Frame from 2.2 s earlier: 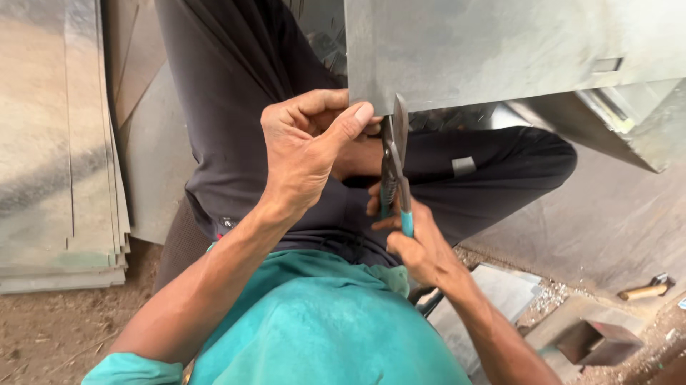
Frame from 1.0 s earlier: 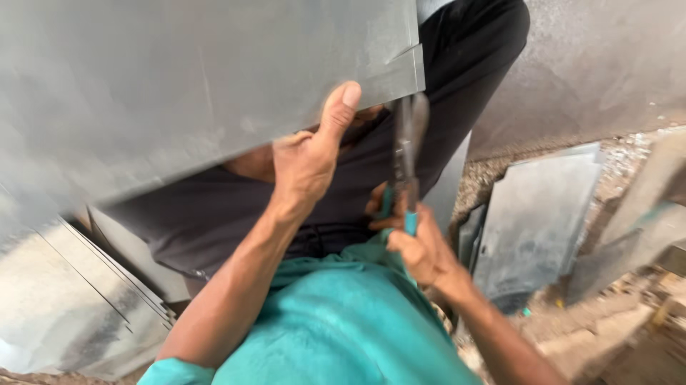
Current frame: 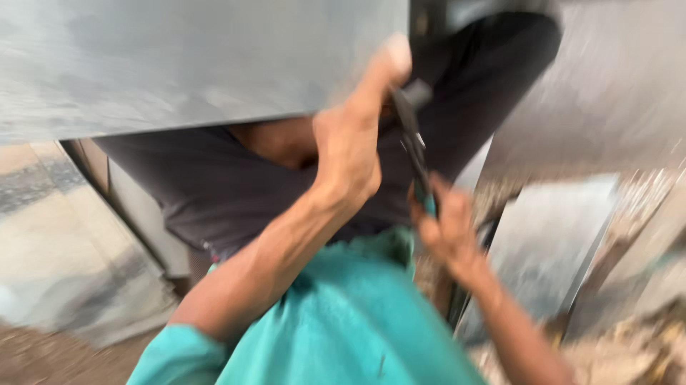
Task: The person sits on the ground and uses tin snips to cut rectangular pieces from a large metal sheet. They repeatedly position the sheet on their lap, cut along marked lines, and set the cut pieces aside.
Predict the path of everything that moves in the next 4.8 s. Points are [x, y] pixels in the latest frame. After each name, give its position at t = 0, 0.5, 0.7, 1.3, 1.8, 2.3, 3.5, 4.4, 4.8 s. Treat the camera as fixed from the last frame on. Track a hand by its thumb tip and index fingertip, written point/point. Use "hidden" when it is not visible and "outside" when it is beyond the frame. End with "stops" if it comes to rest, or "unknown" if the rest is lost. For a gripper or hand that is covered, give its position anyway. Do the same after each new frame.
tin snips with teal handles: [414, 150] [392, 148] [353, 164] [325, 149] [427, 167] [411, 142] [400, 147] [300, 129] [322, 138]
galvanized metal sheet with slot: [204, 62] [245, 51] [356, 12] [308, 21] [290, 27] [262, 47] [219, 19] outside [324, 16]
left hand: [376, 71]/[367, 56] [96, 116]/[99, 95] [241, 127]/[241, 116] [226, 118]/[228, 109] [362, 68]/[373, 84] [425, 67]/[419, 56] outside [173, 89]/[183, 82] [180, 51]/[215, 102]
right hand: [425, 207]/[418, 194] [392, 212]/[383, 202] [375, 240]/[350, 202] [346, 216]/[336, 209] [409, 234]/[393, 193] [388, 207]/[384, 167] [390, 203]/[383, 198] [324, 199]/[312, 186] [358, 210]/[348, 198]

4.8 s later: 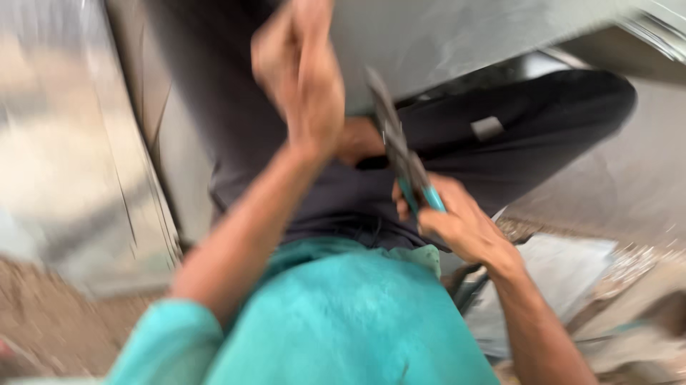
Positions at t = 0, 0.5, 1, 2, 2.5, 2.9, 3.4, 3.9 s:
tin snips with teal handles: [399, 148] [477, 196] [474, 185] [428, 185] [426, 170] [468, 213] [485, 200] [476, 204]
galvanized metal sheet with slot: [461, 41] [342, 66] [338, 62] [547, 63] [541, 71] [456, 77] [360, 50] [350, 27]
left hand: [323, 35]/[328, 89] [492, 147]/[490, 136] [497, 139]/[491, 128] [377, 120]/[381, 113] [385, 116]/[383, 113] [446, 89]/[437, 119] [513, 151]/[508, 139] [511, 137]/[499, 133]
right hand: [418, 224]/[405, 210] [442, 253]/[438, 213] [437, 229]/[438, 231] [425, 260]/[403, 217] [426, 237]/[415, 226] [452, 262]/[434, 222] [449, 250]/[445, 215] [475, 255]/[481, 246]

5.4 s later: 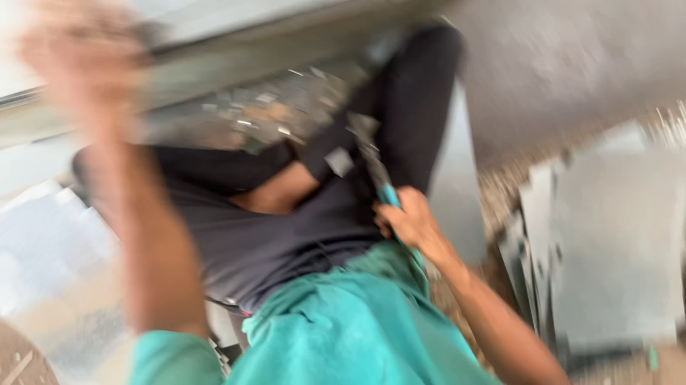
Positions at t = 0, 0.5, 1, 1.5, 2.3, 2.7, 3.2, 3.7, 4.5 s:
tin snips with teal handles: [373, 163] [325, 158] [249, 177] [254, 176] [374, 169] [366, 161] [411, 164] [342, 190] [306, 189]
galvanized metal sheet with slot: hidden [169, 34] [134, 57] [138, 69] [221, 141] [212, 132] [177, 135] [253, 90] [302, 67]
right hand: [377, 206]/[374, 210] [345, 210]/[338, 212] [284, 233]/[262, 213] [278, 219]/[273, 214] [373, 231]/[361, 201] [364, 211]/[362, 206] [403, 211]/[393, 205] [367, 240]/[359, 232] [332, 236]/[330, 236]

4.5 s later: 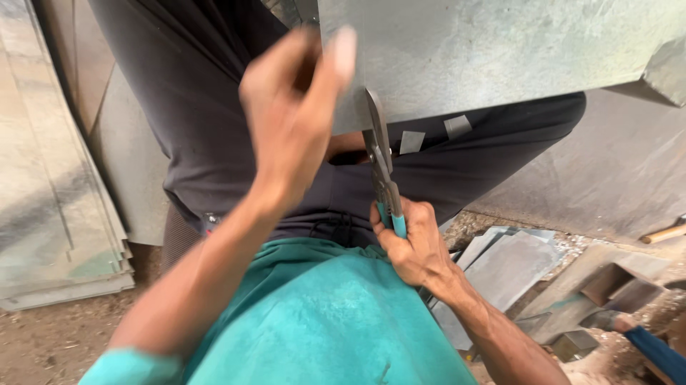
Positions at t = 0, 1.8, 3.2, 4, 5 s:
tin snips with teal handles: [383, 166] [438, 183] [454, 197] [453, 193] [427, 185]
galvanized metal sheet with slot: [493, 53] [395, 31] [411, 47] [413, 76] [515, 80]
left hand: [354, 33]/[337, 80] outside [428, 106]/[421, 125] [490, 154]/[488, 144] [323, 82]/[319, 74]
right hand: [387, 232]/[379, 227] [415, 233]/[407, 226] [429, 253]/[417, 213] [421, 241]/[417, 233] [415, 241]/[405, 226]

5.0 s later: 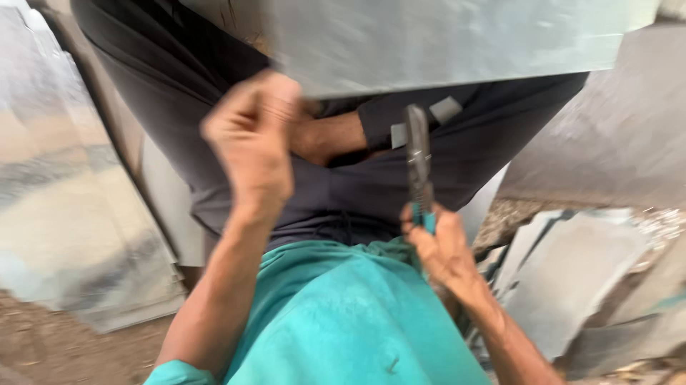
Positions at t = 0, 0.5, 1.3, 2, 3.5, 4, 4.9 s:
tin snips with teal handles: [419, 171] [375, 152] [472, 199] [456, 178] [436, 167] [416, 149] [368, 143]
galvanized metal sheet with slot: [445, 43] [463, 45] [360, 66] [357, 49] [577, 281] stops
galvanized metal sheet with slot: hidden hidden hidden hidden outside outside [403, 16]
left hand: [274, 92]/[274, 86] [321, 103]/[324, 95] [479, 120]/[474, 120] [487, 110]/[476, 99] outside [251, 72]/[253, 69] [275, 87]/[282, 89]
right hand: [415, 229]/[406, 217] [379, 230]/[364, 196] [436, 252]/[430, 218] [444, 226]/[444, 215] [426, 216]/[421, 211] [414, 208]/[403, 201] [384, 200]/[377, 199]

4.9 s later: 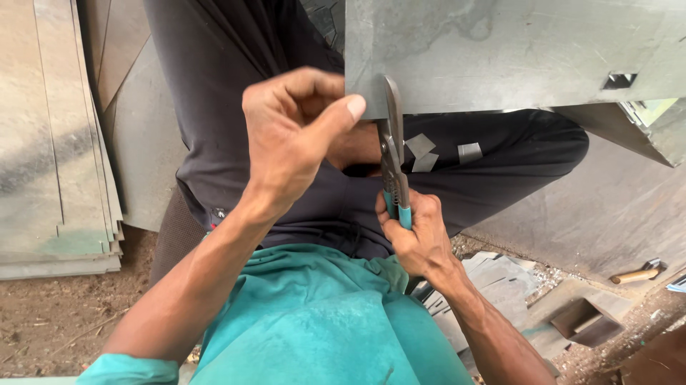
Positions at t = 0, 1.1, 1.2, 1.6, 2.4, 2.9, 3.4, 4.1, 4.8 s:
tin snips with teal handles: [393, 155] [449, 194] [446, 188] [463, 209] [392, 170] [394, 160] [451, 218] [447, 192] [420, 182]
galvanized metal sheet with slot: [514, 56] [396, 85] [403, 87] [381, 58] [530, 98] [530, 97] [420, 80] [435, 65] [501, 47]
left hand: [365, 75]/[365, 78] [486, 155]/[481, 143] [491, 156]/[485, 145] [506, 156]/[492, 141] [370, 119]/[374, 109] [407, 22]/[383, 53] [517, 159]/[507, 147] [536, 136]/[513, 119] [271, 6]/[271, 3]
right hand: [392, 218]/[383, 214] [419, 250]/[412, 226] [412, 237]/[407, 233] [443, 253]/[441, 238] [383, 246]/[370, 202] [385, 223]/[380, 220] [414, 271]/[411, 230] [440, 241]/[447, 238] [401, 231]/[390, 222]

